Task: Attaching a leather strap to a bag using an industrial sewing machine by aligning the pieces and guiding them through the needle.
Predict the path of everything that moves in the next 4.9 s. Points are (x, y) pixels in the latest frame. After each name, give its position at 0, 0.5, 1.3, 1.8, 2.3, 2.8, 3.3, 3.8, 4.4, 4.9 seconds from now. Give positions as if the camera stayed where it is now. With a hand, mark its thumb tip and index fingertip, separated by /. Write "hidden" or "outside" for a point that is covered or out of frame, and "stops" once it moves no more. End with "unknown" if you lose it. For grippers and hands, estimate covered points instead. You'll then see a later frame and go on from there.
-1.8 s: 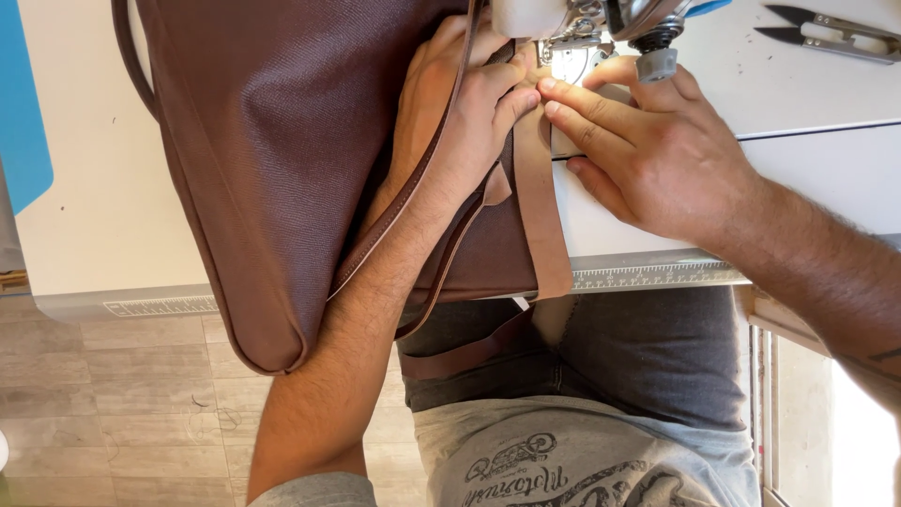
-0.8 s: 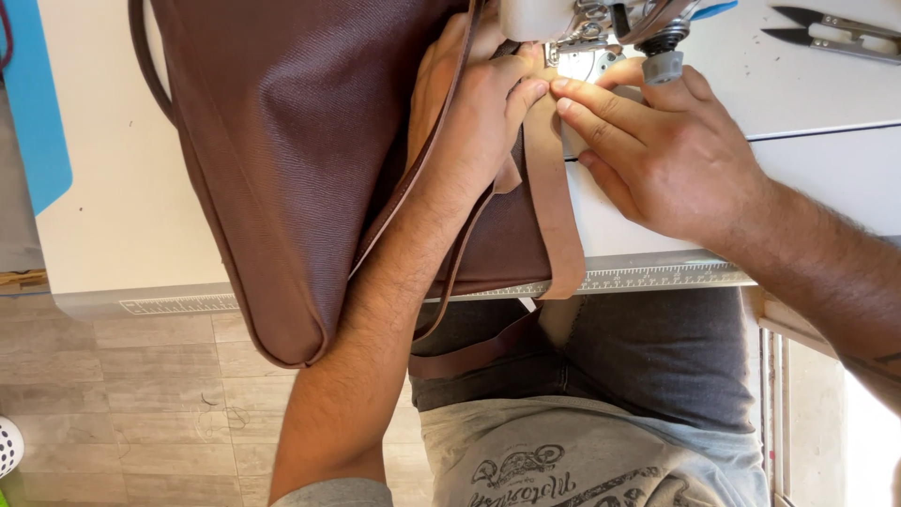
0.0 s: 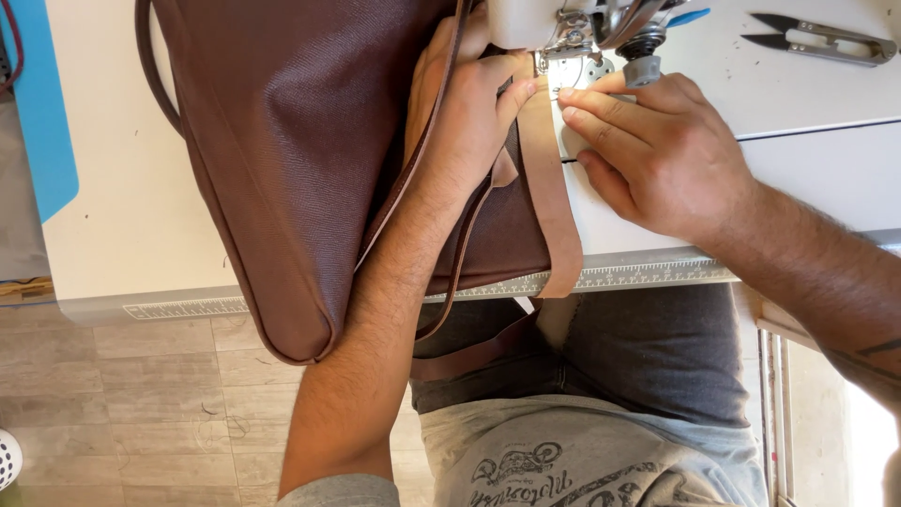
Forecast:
dark brown leather bag: (327, 138) (331, 135) (319, 142) (314, 136) (309, 136) (330, 146) (335, 82) (333, 55) (381, 86) (358, 114)
tan leather strap: (555, 218) (554, 218) (545, 221) (541, 218) (540, 218) (538, 226) (524, 243) (506, 234) stops
left hand: (534, 90)/(527, 67) (540, 111)/(541, 63) (545, 113)/(526, 84) (544, 104)/(532, 67) (516, 107)/(509, 83) (377, 314)/(322, 343) (159, 275)/(178, 250) (117, 229)/outside outside (407, 23)/outside
right hand: (583, 146)/(568, 114) (570, 157)/(556, 136) (572, 153)/(553, 126) (570, 154)/(553, 116) (568, 165)/(561, 122) (554, 268)/(563, 241) (531, 249)/(525, 219) (473, 265)/(459, 245) (482, 259)/(479, 252) (494, 281)/(481, 260)

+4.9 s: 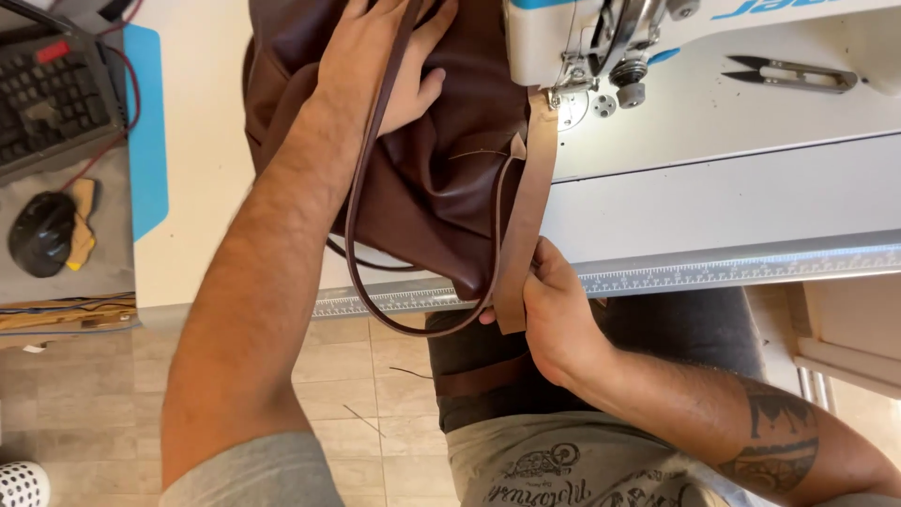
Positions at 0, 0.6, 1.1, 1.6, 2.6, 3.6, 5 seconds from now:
dark brown leather bag: (394, 141) (394, 116) (382, 127) (386, 135) (377, 169) (387, 181) (370, 162)
tan leather strap: (522, 232) (524, 232) (522, 242) (518, 243) (533, 235) (526, 253) (527, 239)
left hand: (436, 68)/outside (299, 152)/(322, 139) (466, 336)/(465, 372) (430, 303)/(406, 276) (706, 298)/(697, 271) (306, 197)/(261, 220) (474, 157)/(508, 140)
right hand: (509, 272)/(498, 256) (492, 285)/(488, 268) (486, 280)/(480, 265) (482, 285)/(463, 273) (524, 322)/(537, 333) (521, 320)/(504, 322) (513, 310)/(513, 323)

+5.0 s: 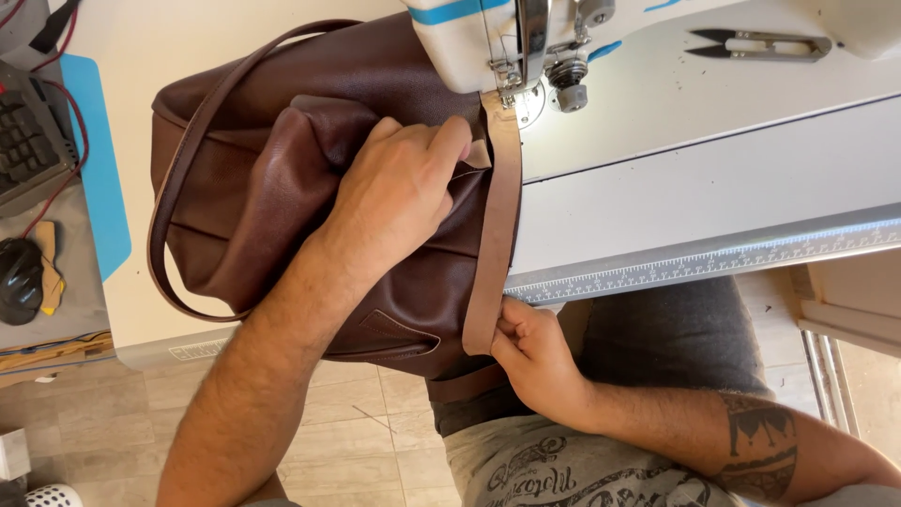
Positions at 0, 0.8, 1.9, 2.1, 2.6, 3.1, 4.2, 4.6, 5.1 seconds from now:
dark brown leather bag: (321, 190) (316, 173) (310, 163) stops
tan leather strap: (494, 253) (510, 250) (501, 219) (501, 221) stops
left hand: (427, 177)/(458, 157) (454, 171)/(468, 167) (452, 191)/(467, 161) (452, 190)/(468, 162) (452, 188)/(464, 163) (451, 182)/(465, 152) (457, 170)/(479, 134) stops
right hand: (486, 329)/(485, 344) (516, 352)/(510, 359) (522, 173)/(509, 153) (523, 171)/(508, 152) (528, 175)/(512, 151) (529, 171)/(512, 144) (503, 199)/(512, 172) (505, 202)/(508, 162) (508, 198)/(510, 157)

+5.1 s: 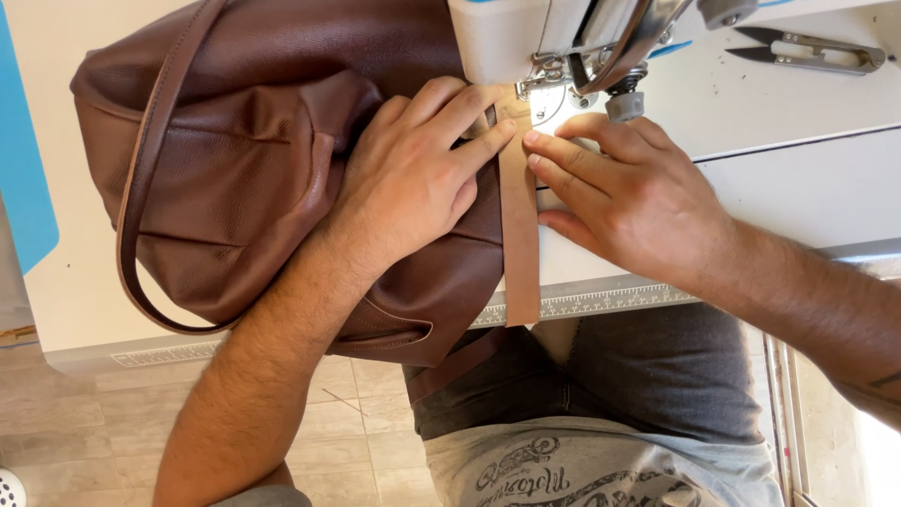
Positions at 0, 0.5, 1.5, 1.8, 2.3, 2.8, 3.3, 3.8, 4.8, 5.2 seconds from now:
dark brown leather bag: (293, 152) (294, 148) (308, 154) (305, 154) (304, 154) (302, 142) (294, 144) (294, 147) (285, 133) (282, 127)
left hand: (472, 168)/(509, 123) (470, 159)/(511, 112) (467, 151)/(502, 129) (463, 155)/(505, 128) (460, 144)/(503, 115) (462, 118)/(505, 92) (480, 176)/(491, 176) (476, 178)/(501, 164) (472, 158)/(498, 146) (474, 145)/(507, 124)
right hand: (530, 207)/(537, 160) (535, 202)/(537, 146) (535, 215)/(530, 208) (533, 214)/(530, 204) (535, 203)/(531, 196) (537, 169)/(533, 169) (525, 210)/(521, 204) (531, 214)/(529, 205) (527, 190)/(525, 182) (521, 184)/(522, 164)

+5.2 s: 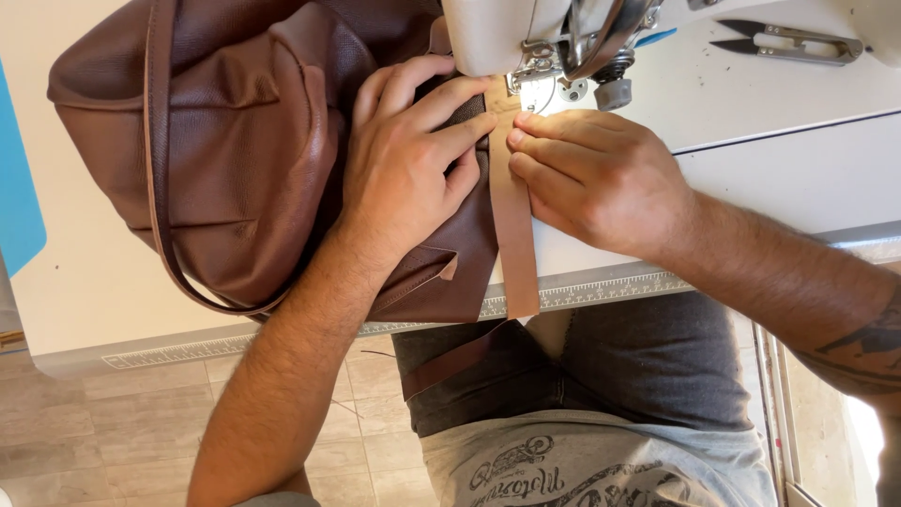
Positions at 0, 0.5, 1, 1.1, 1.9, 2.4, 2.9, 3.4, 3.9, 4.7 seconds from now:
dark brown leather bag: (275, 124) (276, 122) (280, 123) (281, 122) (284, 140) (282, 139) (283, 137) (278, 131) (283, 130) (286, 135)
tan leather strap: (514, 232) (511, 232) (519, 233) (520, 231) (563, 227) (522, 232) stops
left hand: (466, 140)/(498, 119) (492, 132)/(493, 127) (490, 127)/(491, 128) (488, 122)/(493, 123) (494, 173)/(489, 160) (485, 161)/(493, 149) (486, 153)/(497, 141) (487, 131)/(498, 114) (483, 128)/(501, 111) (489, 133)/(500, 134)
right hand: (513, 178)/(514, 158) (514, 201)/(513, 188) (517, 182)/(520, 176) (519, 177)/(521, 171) (563, 159)/(543, 154) (522, 186)/(520, 178) (517, 176)/(521, 165) (521, 155)/(518, 149) (551, 153)/(523, 154) (564, 138)/(521, 126)

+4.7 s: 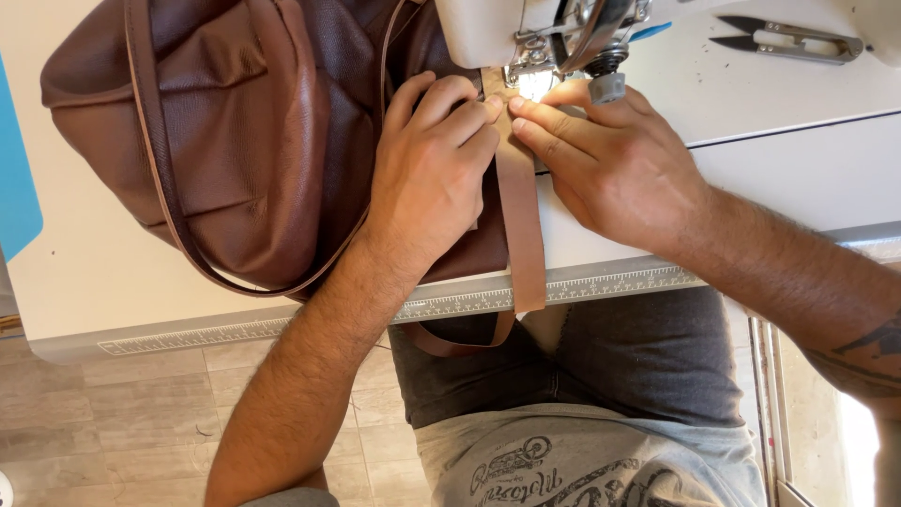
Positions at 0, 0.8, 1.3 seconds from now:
tan leather strap: (522, 225) (524, 225) (567, 217)
left hand: (484, 126)/(495, 127) (478, 114)/(486, 129) (494, 192)/(484, 153)
right hand: (559, 132)/(516, 119) (542, 140)/(520, 125) (572, 129)/(562, 129)

